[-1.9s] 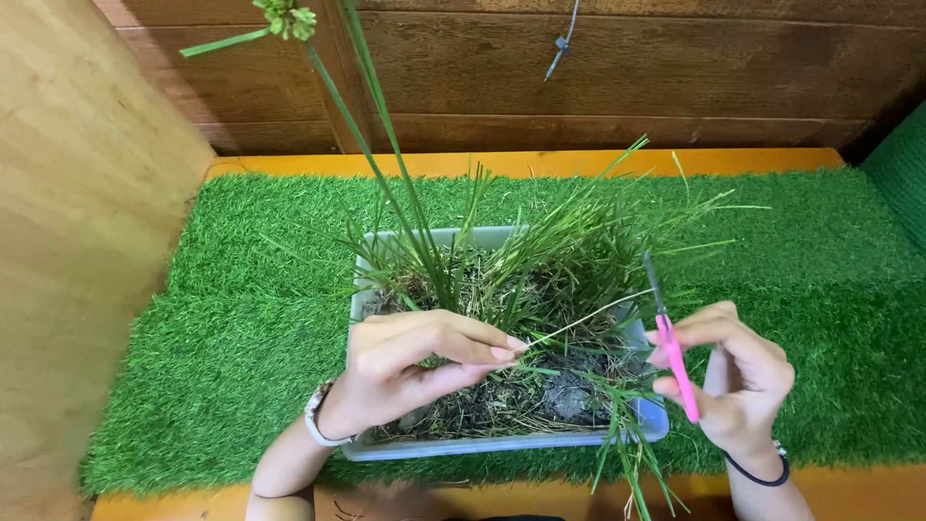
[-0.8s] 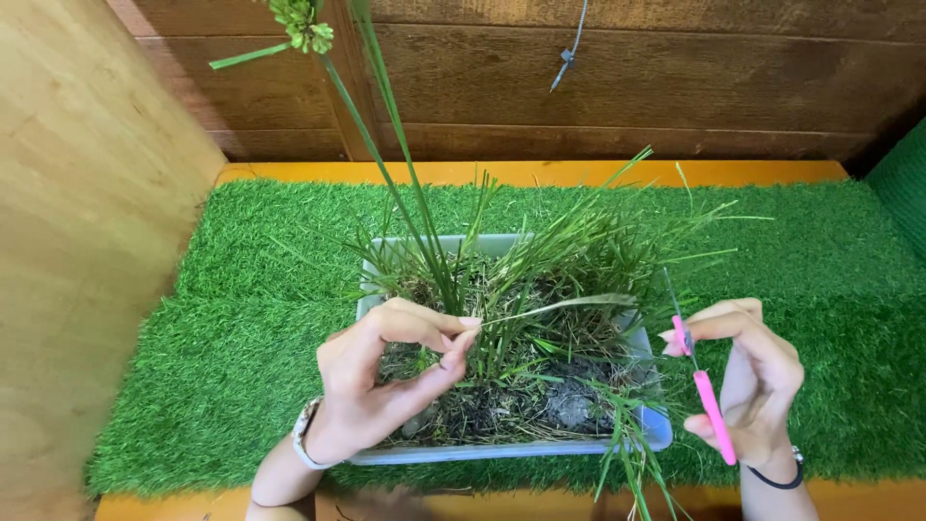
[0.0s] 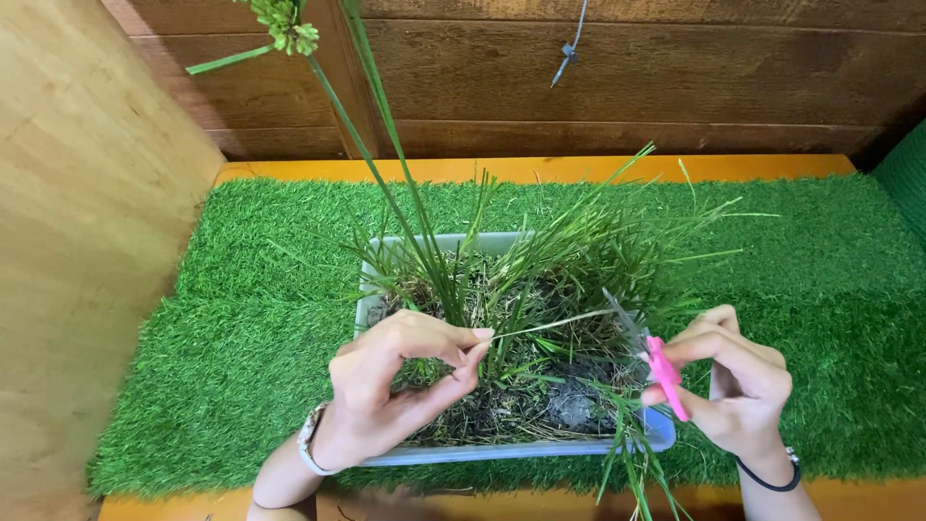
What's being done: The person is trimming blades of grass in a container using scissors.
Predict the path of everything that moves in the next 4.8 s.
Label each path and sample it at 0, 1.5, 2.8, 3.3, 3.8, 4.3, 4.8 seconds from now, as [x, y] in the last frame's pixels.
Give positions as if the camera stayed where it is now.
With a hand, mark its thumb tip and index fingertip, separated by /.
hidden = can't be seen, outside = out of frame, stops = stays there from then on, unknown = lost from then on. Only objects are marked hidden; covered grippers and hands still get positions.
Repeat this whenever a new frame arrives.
pink-handled scissors: [651, 355] [637, 373] [624, 379] [627, 379] [603, 385] [612, 384] [603, 389]
long dry grass blade: [553, 323] [567, 347] [546, 355] [544, 356] [537, 363] stops
left hand: [479, 361]/[457, 355] [502, 377]/[482, 378] [505, 382]/[481, 383] [509, 384]/[486, 382] [520, 394]/[497, 390] [516, 386]/[484, 389] [516, 384]/[491, 380]
right hand: [637, 397]/[657, 364] [634, 446]/[636, 365] [610, 427]/[631, 393] [605, 437]/[626, 387] [597, 411]/[618, 401] [598, 415]/[620, 391] [592, 424]/[617, 397]

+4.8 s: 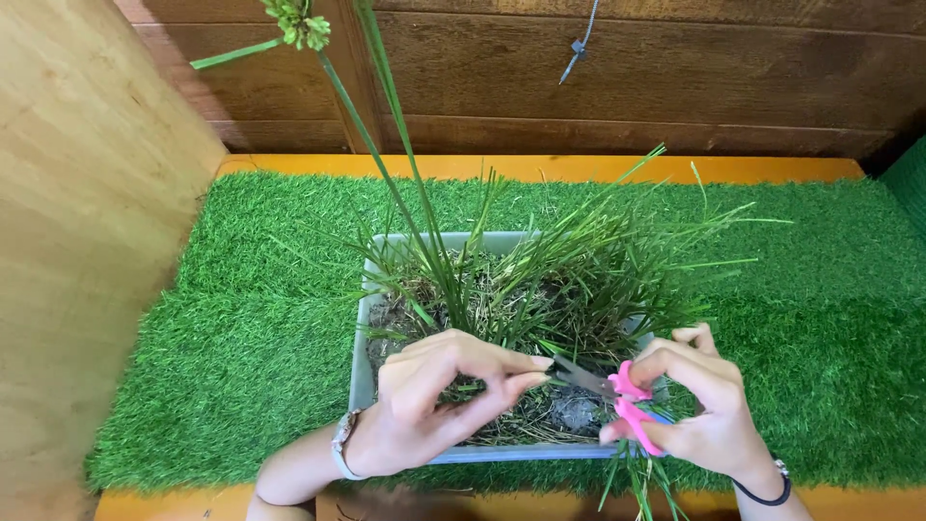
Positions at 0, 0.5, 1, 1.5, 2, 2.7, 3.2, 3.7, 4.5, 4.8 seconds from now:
pink-handled scissors: [612, 392] [722, 344] [894, 320] outside outside [892, 292] [741, 407] [675, 379] stops
left hand: [529, 388]/[505, 384] [495, 363]/[482, 339] [504, 353]/[495, 331] [582, 369]/[599, 354] [586, 317]/[600, 305] [593, 315]/[590, 314] [609, 304]/[601, 295] [620, 312]/[632, 296] [624, 307]/[632, 294] [622, 319]/[646, 296]
right hand: [601, 427]/[627, 401] [673, 368]/[732, 300] [843, 342]/outside [920, 326]/outside [868, 365]/outside [854, 366]/[925, 268] [780, 448]/[781, 413] [708, 416]/[721, 387] [714, 401]/[728, 399] [711, 404]/[726, 392]

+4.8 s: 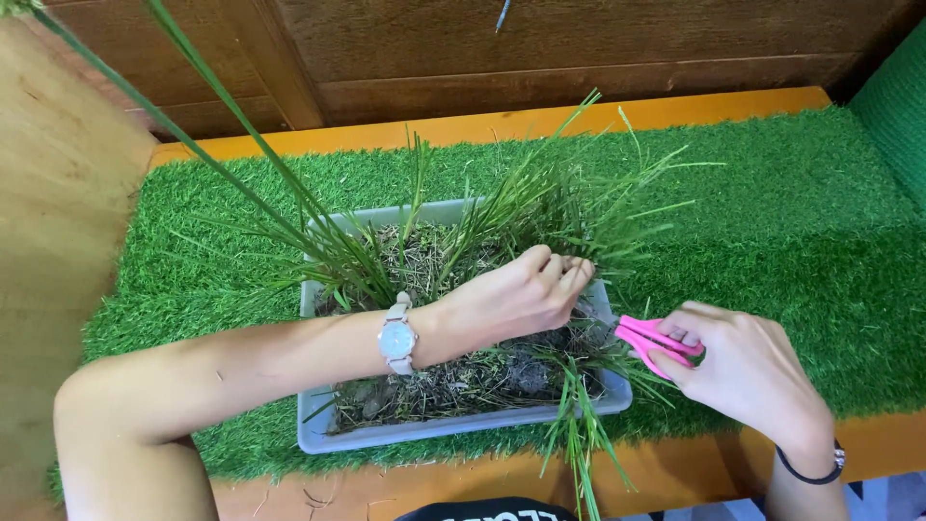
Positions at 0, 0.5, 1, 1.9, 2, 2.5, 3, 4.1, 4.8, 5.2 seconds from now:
pink-handled scissors: [627, 330] [619, 327] [608, 327] [603, 328] [610, 330] [728, 325] [549, 328] [564, 320] [589, 328] [592, 321]
thin pale grass blade: hidden hidden hidden hidden hidden [436, 297] [422, 328] [461, 305] [468, 284] [475, 293]
left hand: [554, 282]/[577, 255] [544, 277]/[551, 271] [549, 279]/[558, 268] [549, 284]/[550, 284] [554, 292]/[552, 286] [351, 329]/[335, 318] [352, 345]/[336, 336] [384, 319]/[378, 306] [371, 319]/[367, 304] [379, 340]/[376, 315]
right hand: [657, 358]/[673, 345] [644, 354]/[672, 342] [635, 351]/[658, 344] [630, 353]/[644, 339] [626, 356]/[655, 339] [667, 388]/[718, 291] [537, 402]/[552, 321] [547, 390]/[568, 326] [580, 393]/[592, 315] [584, 387]/[601, 322]

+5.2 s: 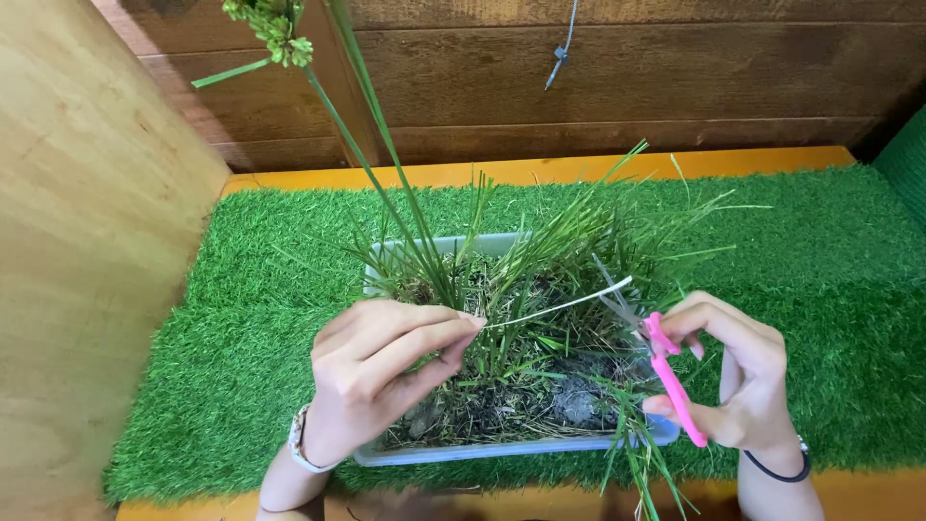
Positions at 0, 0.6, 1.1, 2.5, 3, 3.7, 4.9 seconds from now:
pink-handled scissors: [650, 344] [640, 344] [639, 349] [621, 362] [609, 366] [624, 365] [591, 381]
thin pale grass blade: [558, 307] [552, 319] [549, 330] [547, 338] [537, 340] [535, 341] [520, 349]
left hand: [467, 346]/[474, 322] [471, 359]/[475, 333] [476, 361]/[484, 333] [482, 367]/[490, 340] [479, 369]/[487, 342] [492, 353]/[487, 342] [496, 365]/[494, 344]
right hand: [643, 406]/[658, 346] [618, 393]/[646, 356] [623, 409]/[644, 371] [605, 433]/[633, 380] [586, 445]/[628, 373] [603, 442]/[619, 368] [566, 449]/[606, 381]

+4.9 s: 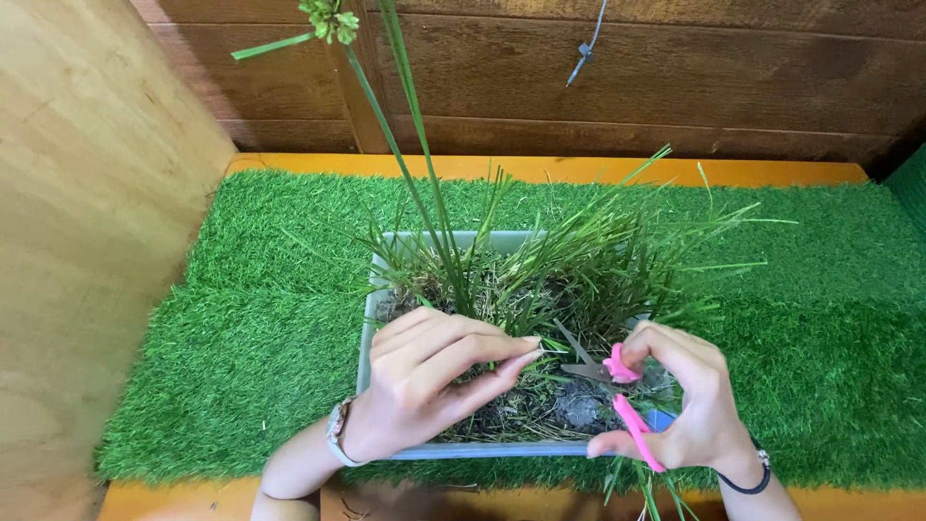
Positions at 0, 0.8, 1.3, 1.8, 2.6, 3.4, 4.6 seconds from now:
pink-handled scissors: [612, 385] [588, 382] [591, 383] [580, 390] [839, 291] [876, 384] [798, 396]
thin pale grass blade: [551, 350] [541, 368] hidden hidden hidden hidden hidden
left hand: [524, 365]/[526, 344] [524, 374]/[533, 357] [521, 374]/[473, 353] [519, 380]/[471, 362] [454, 331]/[499, 313] [570, 371]/[608, 347] [593, 302]/[593, 300]
right hand: [584, 453]/[628, 386] [565, 430]/[610, 375] [570, 426]/[618, 403] [560, 433]/[613, 392] [776, 334]/[914, 251] [807, 383]/[863, 346] [838, 433]/[850, 392]

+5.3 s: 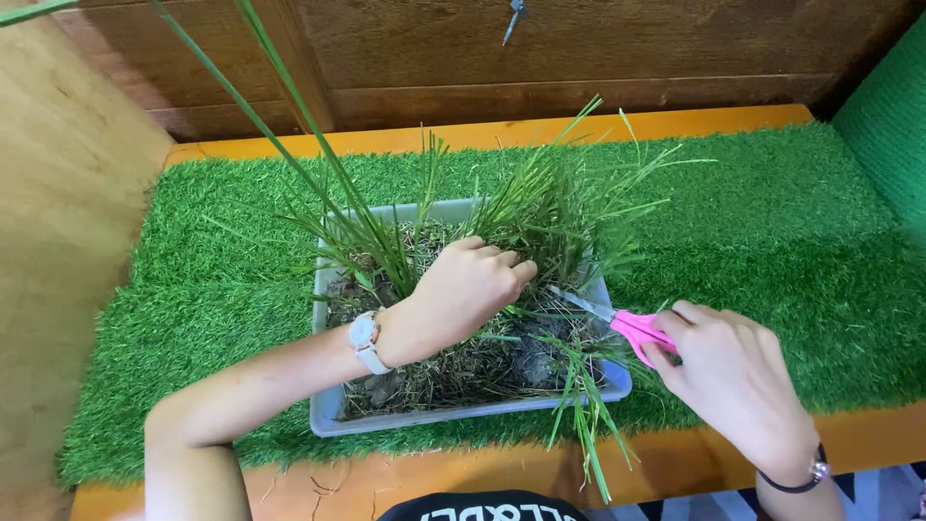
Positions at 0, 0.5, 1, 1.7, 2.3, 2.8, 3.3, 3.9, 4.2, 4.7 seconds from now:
pink-handled scissors: [619, 320] [657, 336] [684, 343] [675, 350] [678, 346] [614, 324] [608, 318] [586, 314] [585, 313] [639, 321]
left hand: [515, 280]/[507, 281] [545, 312]/[542, 313] [541, 291]/[538, 296] [543, 288]/[540, 295] [526, 296]/[522, 291] [522, 278]/[522, 276] [540, 282]/[529, 283] [543, 284]/[531, 286] [541, 283]/[536, 282] [532, 323]/[532, 292]
right hand: [649, 341]/[667, 333] [698, 367]/[713, 350] [740, 379]/[739, 358] [726, 379]/[728, 357] [729, 376]/[737, 357] [645, 356]/[667, 332] [635, 343]/[659, 324] [614, 336]/[635, 319] [616, 329]/[630, 317] [665, 360]/[694, 315]

